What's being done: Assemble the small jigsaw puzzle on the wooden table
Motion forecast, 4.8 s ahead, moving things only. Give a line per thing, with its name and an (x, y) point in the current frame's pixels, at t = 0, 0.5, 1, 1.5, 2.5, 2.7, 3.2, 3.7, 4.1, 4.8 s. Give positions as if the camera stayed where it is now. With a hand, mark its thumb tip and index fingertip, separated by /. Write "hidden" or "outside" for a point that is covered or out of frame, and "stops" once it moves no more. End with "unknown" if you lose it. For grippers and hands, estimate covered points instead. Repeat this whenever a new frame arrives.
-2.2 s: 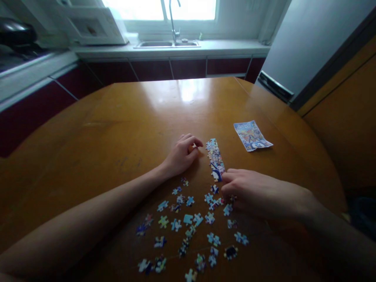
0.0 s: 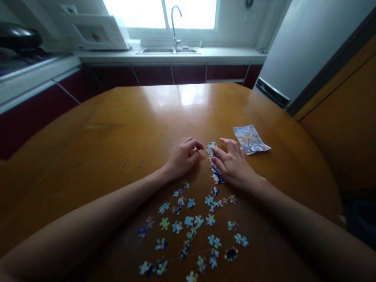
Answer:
left hand: (197, 151)/(203, 151) (197, 151)/(203, 151) (203, 155)/(210, 146) (204, 155)/(210, 146) (204, 153)/(208, 146) (204, 153)/(209, 145) (203, 150)/(207, 146) (195, 146)/(199, 138) (195, 147)/(200, 142) (194, 149)/(201, 144)
right hand: (213, 158)/(211, 149) (211, 155)/(208, 145) (211, 154)/(209, 143) (210, 155)/(210, 144) (211, 151)/(208, 144) (211, 150)/(208, 144) (225, 138)/(217, 136) (232, 135)/(222, 136) (223, 141)/(215, 140) (214, 151)/(208, 145)

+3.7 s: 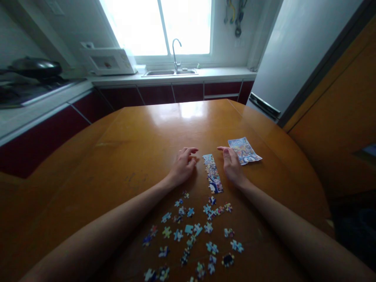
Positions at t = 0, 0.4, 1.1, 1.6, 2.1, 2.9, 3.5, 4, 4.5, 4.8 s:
left hand: (194, 159)/(198, 152) (194, 160)/(199, 155) (193, 161)/(200, 157) (198, 165)/(204, 159) (200, 163)/(204, 158) (201, 164)/(206, 159) (203, 165)/(206, 160) (189, 157)/(191, 149) (192, 159)/(196, 153) (193, 161)/(198, 157)
right hand: (226, 148)/(218, 149) (219, 154)/(213, 153) (211, 162)/(206, 157) (211, 161)/(207, 155) (211, 162)/(207, 156) (212, 159)/(209, 156) (218, 153)/(214, 152) (228, 149)/(221, 150) (226, 150)/(219, 154) (226, 151)/(219, 155)

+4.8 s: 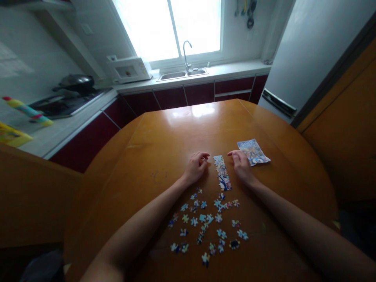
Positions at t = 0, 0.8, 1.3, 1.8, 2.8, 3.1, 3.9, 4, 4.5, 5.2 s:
black-centered puzzle piece: (234, 244) (234, 244) (234, 244) (234, 244) (230, 247) (227, 236) (217, 182) (217, 183) (218, 187) (219, 187)
left hand: (205, 161)/(209, 158) (206, 162)/(211, 160) (206, 161)/(210, 159) (206, 162)/(211, 159) (206, 162)/(211, 160) (206, 160)/(210, 158) (217, 184)/(217, 183) (217, 185)/(217, 184) (218, 188)/(220, 189) (216, 189)/(221, 188)
right hand: (234, 153)/(228, 156) (228, 188)/(219, 163) (225, 185)/(217, 165) (230, 198)/(215, 183) (237, 246)/(232, 250) (235, 234)/(233, 242) (218, 183)/(219, 182) (221, 177)/(222, 178) (230, 180)/(225, 181) (230, 188)/(227, 194)

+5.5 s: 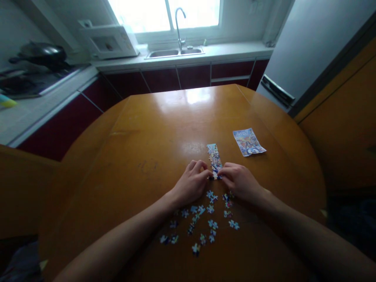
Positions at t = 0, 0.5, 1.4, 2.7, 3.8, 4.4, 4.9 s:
white and navy puzzle piece: (164, 239) (164, 239) (164, 239) (164, 239) (165, 243) (185, 198) (202, 179)
left hand: (205, 177)/(213, 177) (204, 178)/(212, 180) (202, 177)/(210, 180) (164, 173)/(170, 171) (166, 246)/(168, 248) (184, 197)/(186, 197) (205, 175)/(205, 177)
right hand: (222, 177)/(218, 181) (220, 178)/(213, 183) (222, 175)/(214, 178) (226, 166)/(219, 165) (228, 164)/(222, 166) stops

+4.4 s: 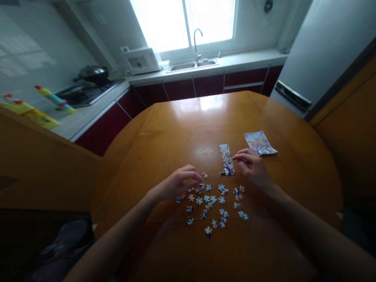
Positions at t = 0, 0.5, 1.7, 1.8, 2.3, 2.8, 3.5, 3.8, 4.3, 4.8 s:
white and navy puzzle piece: (200, 186) (214, 174) (214, 179) stops
left hand: (199, 184)/(201, 184) (217, 169)/(216, 171) (214, 170)/(214, 171) (212, 164)/(212, 166) (208, 156)/(207, 162) (206, 152)/(202, 160) (206, 152)/(204, 156) (206, 152)/(202, 158) (205, 153)/(206, 152) (207, 153)/(205, 154)

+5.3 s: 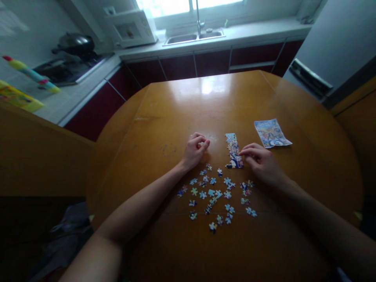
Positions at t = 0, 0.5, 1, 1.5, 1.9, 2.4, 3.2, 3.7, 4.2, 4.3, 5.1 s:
left hand: (209, 141)/(208, 146) (209, 140)/(207, 146) (207, 142)/(207, 136) stops

